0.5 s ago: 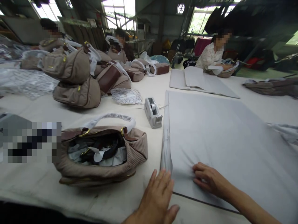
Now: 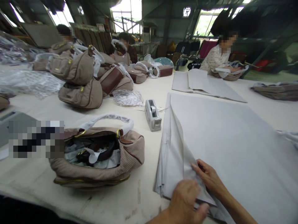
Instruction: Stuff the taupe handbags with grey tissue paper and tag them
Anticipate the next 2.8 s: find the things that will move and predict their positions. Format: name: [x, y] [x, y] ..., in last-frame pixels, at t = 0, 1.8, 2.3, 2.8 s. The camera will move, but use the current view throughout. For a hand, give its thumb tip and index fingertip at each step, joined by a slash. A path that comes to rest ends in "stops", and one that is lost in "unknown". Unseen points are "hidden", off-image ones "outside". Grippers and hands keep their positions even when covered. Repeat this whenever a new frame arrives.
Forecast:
grey tissue paper sheet: [223, 152] [212, 159] [225, 162] hidden
left hand: [207, 206]/[198, 183] [183, 154]/[179, 155] [227, 218]/[210, 186] unknown
right hand: [194, 165]/[197, 170] [258, 169]/[251, 165] [233, 181]/[217, 181] [179, 186]/[183, 182]

